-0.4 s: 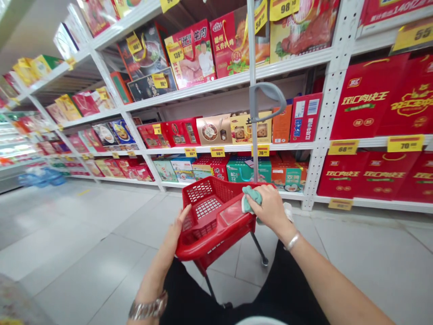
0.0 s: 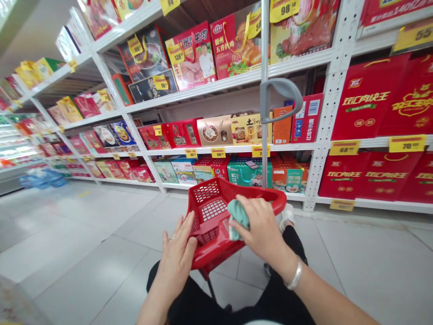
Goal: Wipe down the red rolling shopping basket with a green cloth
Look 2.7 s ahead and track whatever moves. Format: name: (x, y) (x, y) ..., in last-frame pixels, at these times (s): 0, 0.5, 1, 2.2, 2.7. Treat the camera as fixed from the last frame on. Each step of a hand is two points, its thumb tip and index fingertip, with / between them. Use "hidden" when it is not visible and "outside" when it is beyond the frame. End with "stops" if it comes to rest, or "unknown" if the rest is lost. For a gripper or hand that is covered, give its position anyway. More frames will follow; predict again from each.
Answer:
red shopping basket cart: (223, 221) (222, 218) (229, 207) (215, 215) (210, 213)
green cloth: (237, 218) (261, 209) (205, 242) (247, 197) (239, 205)
left hand: (192, 235)/(193, 214) (195, 230)/(195, 213) (193, 223)/(196, 207) (193, 219)/(193, 205) (165, 217)/(167, 207)
right hand: (231, 221)/(235, 199) (252, 207)/(255, 201) (198, 258)/(198, 237) (241, 191)/(243, 192) (234, 198)/(240, 201)

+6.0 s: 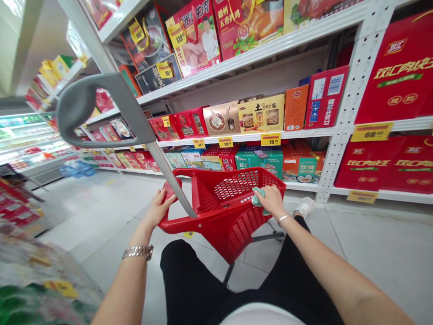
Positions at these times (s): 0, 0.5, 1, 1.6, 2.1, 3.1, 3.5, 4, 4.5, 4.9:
red shopping basket cart: (227, 206) (235, 204) (230, 205) (236, 200) (237, 204) (224, 203) (216, 197) (209, 199) (214, 206) (217, 215)
green cloth: (259, 198) (209, 225) (271, 195) (272, 206) (217, 213) (247, 231) (249, 232) (259, 212) (239, 241) (255, 219)
right hand: (255, 191)/(259, 196) (202, 218)/(207, 217) (267, 188)/(271, 191) (269, 201)/(272, 203) (215, 216)/(219, 212) (249, 232)/(248, 230) (249, 229)/(246, 223) (256, 210)/(258, 211) (240, 238)/(242, 237) (254, 220)/(246, 220)

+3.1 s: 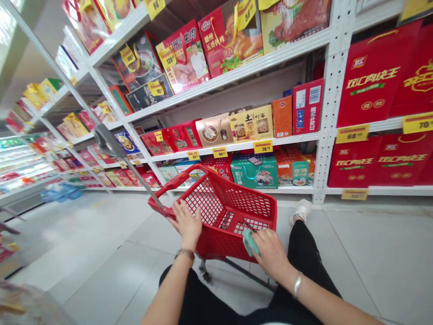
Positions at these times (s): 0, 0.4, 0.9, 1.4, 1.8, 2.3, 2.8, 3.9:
red shopping basket cart: (223, 215) (215, 209) (208, 212) (214, 219) (218, 228) (222, 221) (231, 214) (242, 213)
green cloth: (250, 242) (251, 242) (260, 220) (243, 254) (256, 228) (250, 247) (236, 247) (227, 257)
left hand: (198, 206)/(181, 200) (228, 216)/(219, 207) (228, 217)/(218, 208) (211, 228)/(197, 218) (212, 236)/(191, 229) (206, 225)/(195, 215) (203, 234)/(195, 223) (200, 231)/(196, 218)
right hand: (251, 242)/(251, 241) (252, 240)/(248, 233) (256, 218)/(259, 220) (243, 250)/(245, 250) (256, 229)/(248, 230) (251, 248)/(245, 248) (238, 248)/(232, 242) (222, 264)/(225, 262)

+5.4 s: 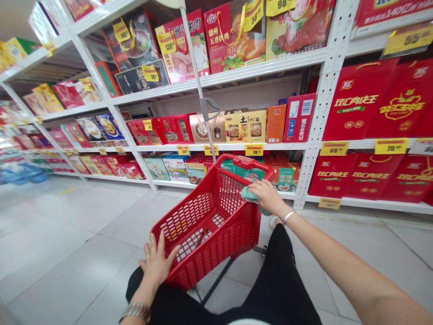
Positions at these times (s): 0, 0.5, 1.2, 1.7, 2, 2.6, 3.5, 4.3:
red shopping basket cart: (213, 221) (217, 218) (220, 214) (219, 215) (219, 211) (218, 217) (210, 208) (201, 219)
green cloth: (252, 195) (258, 192) (218, 234) (260, 188) (242, 207) (279, 181) (240, 217) (239, 190)
left hand: (173, 244)/(162, 232) (171, 240)/(164, 231) (177, 239)/(170, 230) (177, 226)/(170, 218) (193, 216)/(187, 209) (183, 213)/(186, 209) (206, 226)/(214, 213) (167, 227)/(179, 216)
right hand: (257, 194)/(247, 191) (250, 195)/(245, 194) (215, 239)/(206, 236) (255, 190)/(251, 189) (239, 212)/(232, 212) (280, 178)/(269, 172) (243, 210)/(234, 204) (238, 184)/(239, 189)

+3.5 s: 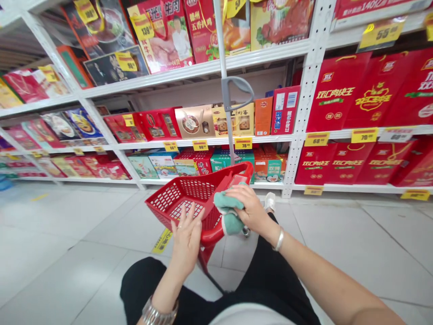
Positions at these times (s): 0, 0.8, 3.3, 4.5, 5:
red shopping basket cart: (200, 203) (190, 215) (213, 207) (214, 210) (206, 210)
green cloth: (229, 209) (228, 184) (261, 189) (183, 228) (235, 203)
left hand: (196, 221)/(204, 208) (155, 226)/(168, 214) (151, 202)/(154, 192) (149, 208)/(151, 196) unknown
right hand: (231, 202)/(223, 197) (227, 178)/(228, 182) (261, 192)/(255, 189) (182, 236)/(173, 220) (237, 208)/(230, 201)

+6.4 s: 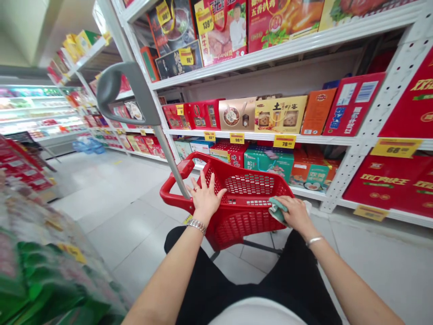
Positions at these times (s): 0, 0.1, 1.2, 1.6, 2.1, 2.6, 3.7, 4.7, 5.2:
red shopping basket cart: (233, 200) (235, 200) (225, 199) (231, 197) (238, 195) (234, 196) (232, 198) (237, 189) (241, 194)
green cloth: (277, 209) (288, 211) (243, 214) (284, 213) (263, 230) (243, 238) (263, 229) (262, 214) (244, 240)
left hand: (225, 188)/(213, 174) (226, 188)/(212, 174) (211, 188)/(202, 177) (219, 184)/(211, 175) (233, 188)/(227, 181) (228, 205)/(226, 193) (230, 212)/(226, 199) (237, 209)/(237, 198) (222, 207)/(223, 196)
right hand: (283, 207)/(272, 200) (291, 206)/(281, 199) (248, 216)/(240, 207) (289, 212)/(279, 205) (267, 230)/(258, 219) (245, 242)/(237, 234) (266, 236)/(254, 230) (265, 216)/(256, 214) (252, 245)/(240, 240)

